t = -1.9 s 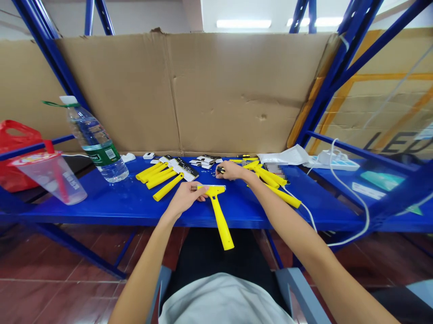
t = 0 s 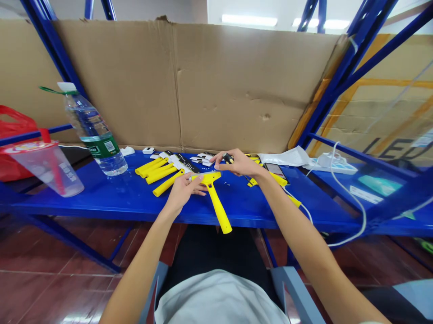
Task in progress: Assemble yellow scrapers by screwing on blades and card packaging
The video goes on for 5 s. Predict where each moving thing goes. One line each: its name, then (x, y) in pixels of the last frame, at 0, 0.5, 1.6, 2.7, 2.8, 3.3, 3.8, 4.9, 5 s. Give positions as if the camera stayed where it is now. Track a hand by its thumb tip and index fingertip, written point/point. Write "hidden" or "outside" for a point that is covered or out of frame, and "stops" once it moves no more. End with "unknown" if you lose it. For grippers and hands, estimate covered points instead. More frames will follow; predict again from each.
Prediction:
small black and yellow screwdriver: (229, 159) (218, 167) (214, 164) (209, 164) (208, 166) (208, 167) (208, 168) stops
right hand: (214, 168)/(216, 168) (209, 181)/(211, 176) (212, 178)/(213, 174) (200, 173)/(202, 172) (199, 176)/(200, 176) (200, 178)/(199, 178) (200, 183)/(203, 177) (198, 185)/(203, 181) (199, 186)/(203, 181)

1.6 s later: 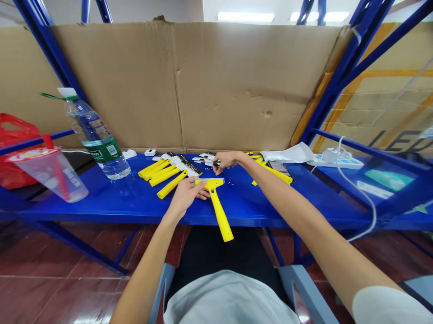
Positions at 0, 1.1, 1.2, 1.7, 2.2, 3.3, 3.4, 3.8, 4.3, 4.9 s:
left hand: (211, 180)/(207, 182) (214, 180)/(206, 181) (214, 179)/(206, 180) (214, 177)/(206, 180) (206, 173)/(204, 180) (209, 176)/(207, 182) (209, 176)/(207, 182) (209, 176)/(206, 182) (208, 176)/(206, 182) (206, 174)/(205, 181)
right hand: (215, 178)/(216, 173) (204, 173)/(205, 172) (203, 176)/(204, 176) (204, 178)/(203, 178) (204, 183)/(206, 177) (202, 185)/(207, 181) (203, 186)/(207, 181) (201, 186)/(206, 178) (202, 185)/(207, 179) (213, 181)/(215, 179)

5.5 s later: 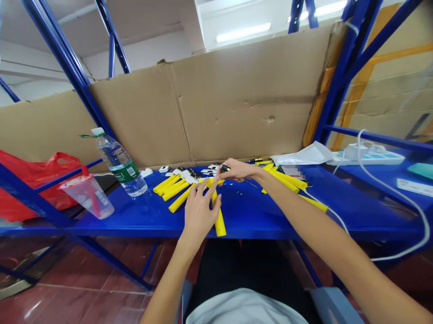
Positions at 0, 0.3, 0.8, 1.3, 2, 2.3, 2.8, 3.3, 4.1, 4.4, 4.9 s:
yellow scraper with metal blade: (217, 206) (206, 188) (204, 186) (202, 186) (186, 190) (186, 193) (193, 190) (203, 191) stops
small black and yellow screwdriver: (225, 169) (224, 166) (226, 164) (227, 164) (239, 177) (237, 179) (232, 170) (224, 167) (224, 168) (225, 167) (227, 165)
left hand: (217, 195)/(219, 181) (209, 194)/(213, 177) (209, 193)/(215, 176) (205, 193)/(215, 178) (185, 184)/(187, 169) (186, 188)/(192, 174) (194, 185)/(192, 171) (205, 186)/(198, 174) (208, 187)/(200, 176) stops
right hand: (215, 180)/(218, 181) (213, 177)/(216, 178) (214, 177)/(218, 177) (215, 175)/(218, 176) (240, 196)/(238, 188) (239, 197)/(238, 190) (229, 182)/(230, 180) (214, 174)/(215, 173) (213, 178)/(216, 176) (214, 178)/(217, 176) (214, 178)/(218, 171)

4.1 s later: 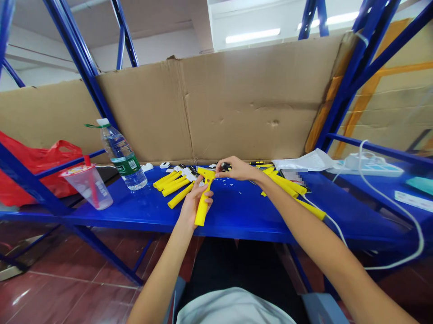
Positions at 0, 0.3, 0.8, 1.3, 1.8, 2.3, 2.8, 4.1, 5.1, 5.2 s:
small black and yellow screwdriver: (226, 167) (228, 167) (229, 165) (230, 165) (230, 165) (237, 174) (234, 179) (222, 169) stops
left hand: (208, 186)/(202, 174) (208, 186)/(202, 173) (209, 186)/(203, 173) (209, 187)/(203, 173) (209, 187)/(204, 172) (200, 183)/(191, 169) (201, 184)/(194, 170) (211, 187)/(208, 175) stops
right hand: (215, 177)/(217, 175) (216, 177)/(218, 175) (216, 177)/(219, 170) (216, 179)/(220, 172) (218, 181)/(225, 172) (232, 191)/(235, 183) (236, 189)/(235, 189) (209, 175)/(210, 174) stops

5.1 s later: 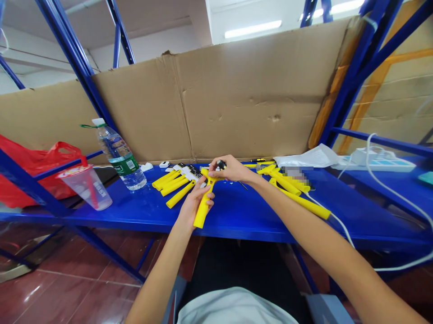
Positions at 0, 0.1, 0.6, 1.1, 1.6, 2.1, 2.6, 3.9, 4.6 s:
yellow scraper with metal blade: (206, 193) (207, 194) (207, 194) (206, 195) (207, 196) (197, 190) (199, 191) (204, 197) (205, 197)
small black and yellow screwdriver: (222, 166) (222, 166) (224, 165) (223, 167) (223, 166) (229, 162) (224, 199) (216, 175) (219, 169)
left hand: (211, 187)/(205, 175) (212, 188)/(206, 175) (213, 189)/(207, 175) (212, 188)/(206, 175) (212, 188)/(206, 175) (197, 183)/(192, 172) (198, 184)/(192, 172) (209, 187)/(204, 176) (209, 188)/(204, 177)
right hand: (208, 174)/(210, 172) (208, 174)/(210, 172) (209, 176)/(214, 173) (210, 176)/(212, 176) (207, 178)/(213, 173) (218, 170)/(222, 170) (217, 209)/(218, 209) (204, 176)/(202, 177) (203, 175)/(207, 174)

